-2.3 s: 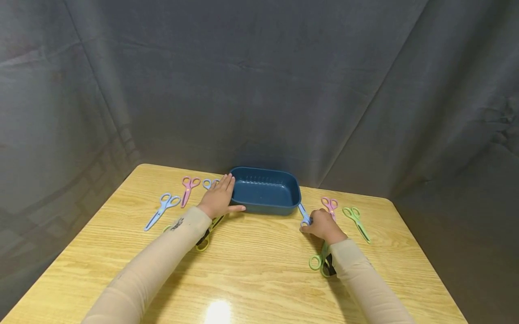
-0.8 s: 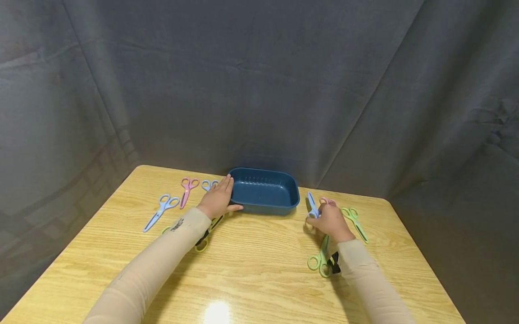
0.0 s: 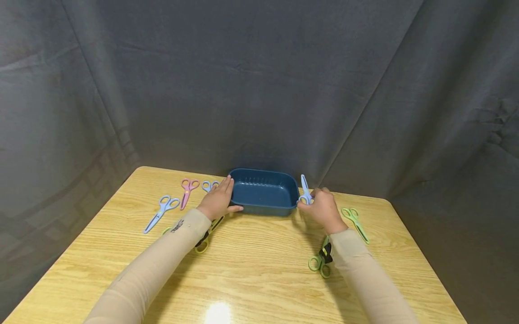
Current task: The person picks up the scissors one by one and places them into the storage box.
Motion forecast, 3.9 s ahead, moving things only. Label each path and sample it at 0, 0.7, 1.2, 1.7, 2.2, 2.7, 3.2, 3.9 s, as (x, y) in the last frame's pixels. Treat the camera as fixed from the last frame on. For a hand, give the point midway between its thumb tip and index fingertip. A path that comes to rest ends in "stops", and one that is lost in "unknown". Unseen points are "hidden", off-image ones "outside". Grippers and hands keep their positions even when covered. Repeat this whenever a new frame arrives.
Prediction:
light blue scissors: (306, 191) (283, 186) (273, 188) (262, 188) (254, 189) (249, 188) (245, 192) (243, 192)
right hand: (308, 203) (285, 197) (274, 198) (264, 199) (255, 200) (250, 201) (247, 202) (245, 204)

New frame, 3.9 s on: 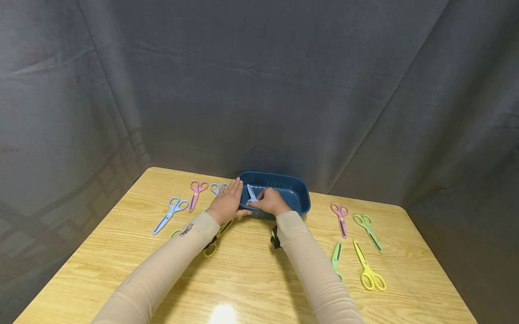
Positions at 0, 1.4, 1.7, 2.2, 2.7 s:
right hand: (254, 207) (257, 201) (262, 197) (277, 191) (302, 186)

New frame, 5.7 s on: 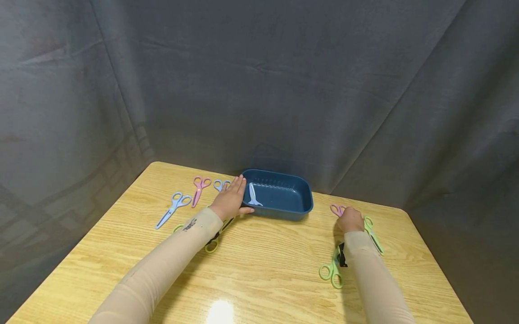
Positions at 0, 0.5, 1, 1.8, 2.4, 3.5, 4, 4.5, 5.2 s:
pink scissors: (338, 212) (337, 212) (335, 210) (334, 202) (328, 193) (302, 184) (288, 183) (278, 185) (269, 188)
right hand: (349, 221) (347, 222) (344, 219) (339, 212) (332, 205) (307, 196) (294, 194) (284, 196) (275, 199)

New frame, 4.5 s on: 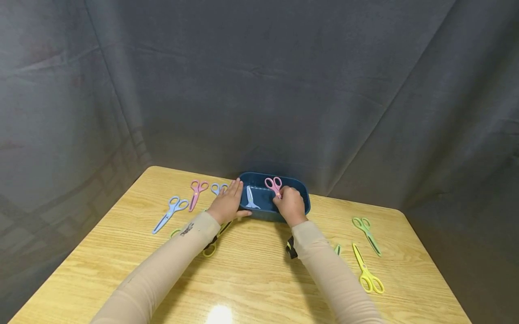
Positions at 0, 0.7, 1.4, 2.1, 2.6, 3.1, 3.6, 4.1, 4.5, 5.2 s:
pink scissors: (275, 187) (266, 191) (262, 193) (261, 197) stops
right hand: (281, 198) (272, 202) (268, 203) (267, 205) (267, 205) (269, 204) (269, 202) (270, 199) (269, 200) (289, 197)

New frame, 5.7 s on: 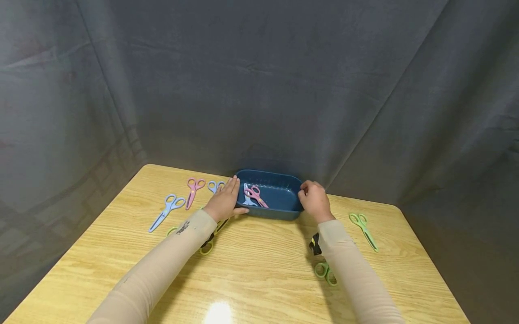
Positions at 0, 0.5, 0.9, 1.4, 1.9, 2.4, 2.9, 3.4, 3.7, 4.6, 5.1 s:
light green scissors: (363, 228) (363, 228) (363, 228) (363, 228) (363, 228) (354, 219) (357, 220) (357, 220) (357, 220) (354, 220) (352, 221)
right hand: (305, 191) (325, 197) (336, 205) (349, 210) (361, 217) (366, 231) (370, 233) (372, 232) (372, 232) (371, 232) (366, 234)

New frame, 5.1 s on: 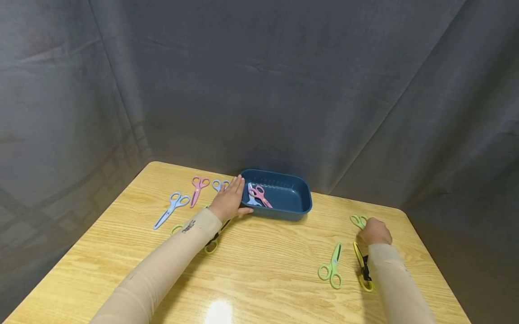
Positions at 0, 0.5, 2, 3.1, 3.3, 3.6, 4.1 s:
light green scissors: (360, 223) (357, 220) (340, 202) (321, 190) (315, 188) (310, 184) (300, 182)
right hand: (371, 236) (367, 234) (348, 214) (328, 200) (324, 198) (318, 195) (309, 193)

